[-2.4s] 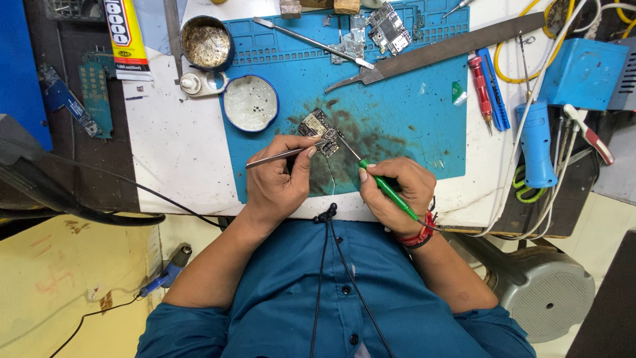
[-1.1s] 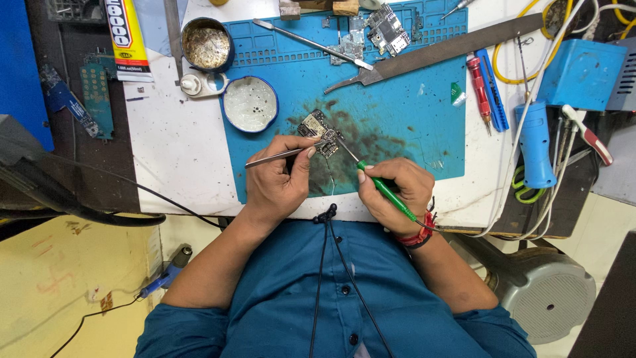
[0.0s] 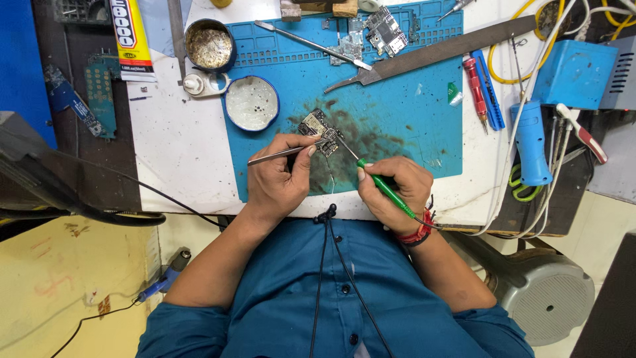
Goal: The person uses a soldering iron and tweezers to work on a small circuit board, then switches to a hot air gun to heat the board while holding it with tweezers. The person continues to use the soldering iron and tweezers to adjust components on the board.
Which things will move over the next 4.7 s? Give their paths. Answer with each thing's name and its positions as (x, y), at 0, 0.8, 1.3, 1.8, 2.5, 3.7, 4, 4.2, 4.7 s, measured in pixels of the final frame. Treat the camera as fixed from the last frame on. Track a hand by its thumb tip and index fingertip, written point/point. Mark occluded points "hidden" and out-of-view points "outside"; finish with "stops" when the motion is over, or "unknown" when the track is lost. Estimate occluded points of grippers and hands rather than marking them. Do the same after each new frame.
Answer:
green soldering iron: (381, 184) (382, 183) (425, 156) (407, 151) (380, 187) stops
right hand: (364, 170)/(369, 168) (364, 168)/(371, 166) (409, 144)/(420, 138) (392, 138)/(399, 133) (363, 174)/(368, 171) stops

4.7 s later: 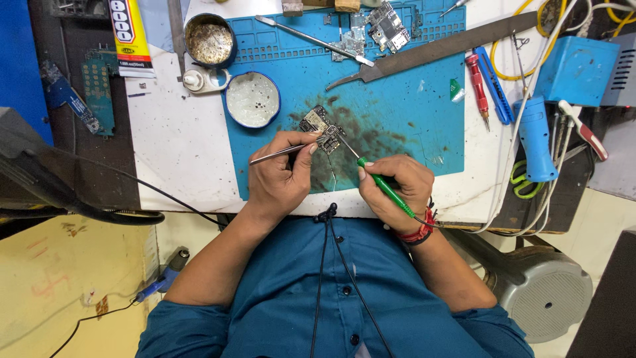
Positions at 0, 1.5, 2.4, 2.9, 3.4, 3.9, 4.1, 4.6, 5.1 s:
green soldering iron: (381, 183) (350, 135) (376, 133) (392, 167) (381, 174) stops
metal tweezers: (287, 151) (255, 148) (266, 145) (277, 145) stops
small black circuit board: (322, 128) (329, 126) (339, 132) stops
left hand: (314, 144)/(312, 137) (277, 141)/(272, 131) (294, 138)/(289, 127) (304, 136)/(302, 129) stops
right hand: (364, 170)/(370, 167) (332, 153)/(334, 109) (356, 148)/(377, 108) (373, 156)/(382, 149) (359, 161)/(366, 159) stops

